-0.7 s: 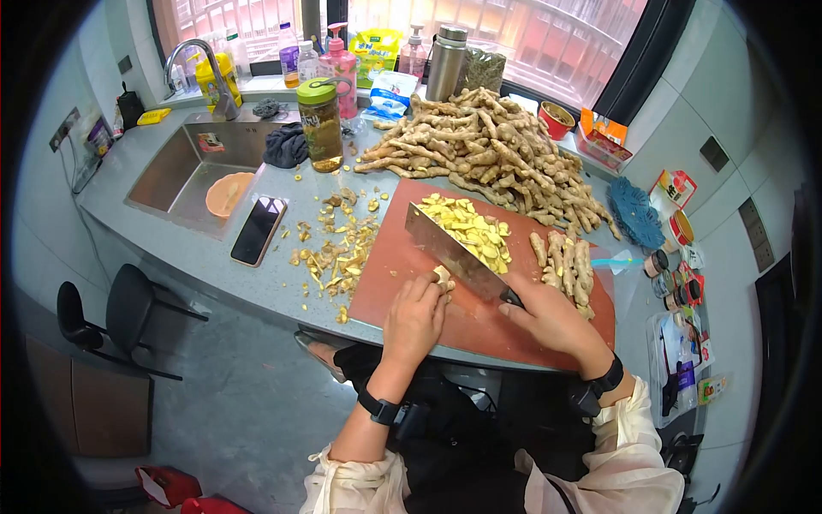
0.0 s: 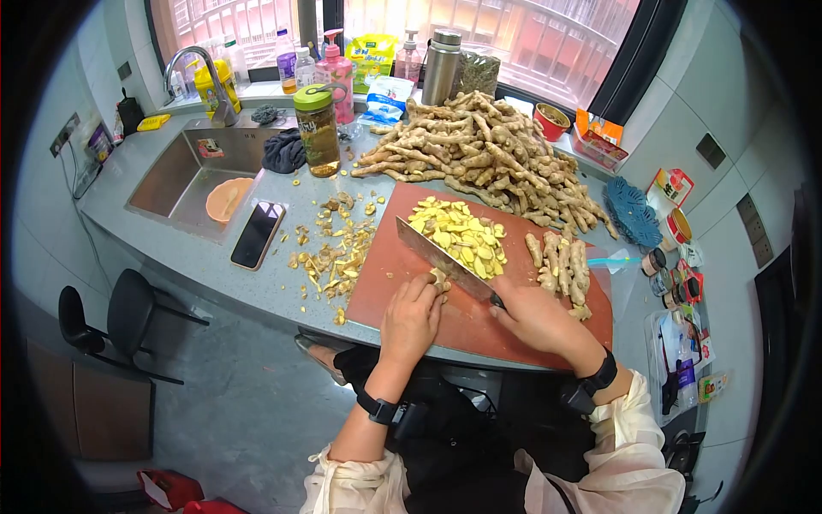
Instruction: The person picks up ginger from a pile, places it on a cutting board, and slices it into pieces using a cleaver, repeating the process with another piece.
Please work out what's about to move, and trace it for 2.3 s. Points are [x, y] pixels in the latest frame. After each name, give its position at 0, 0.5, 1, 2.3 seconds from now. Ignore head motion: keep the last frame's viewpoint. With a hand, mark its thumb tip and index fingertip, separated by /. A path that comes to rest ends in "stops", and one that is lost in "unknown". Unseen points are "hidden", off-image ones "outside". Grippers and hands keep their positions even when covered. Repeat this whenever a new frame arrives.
right hand: [492, 312]/[504, 296] [476, 302]/[487, 286] [483, 307]/[493, 294] [491, 313]/[501, 296]

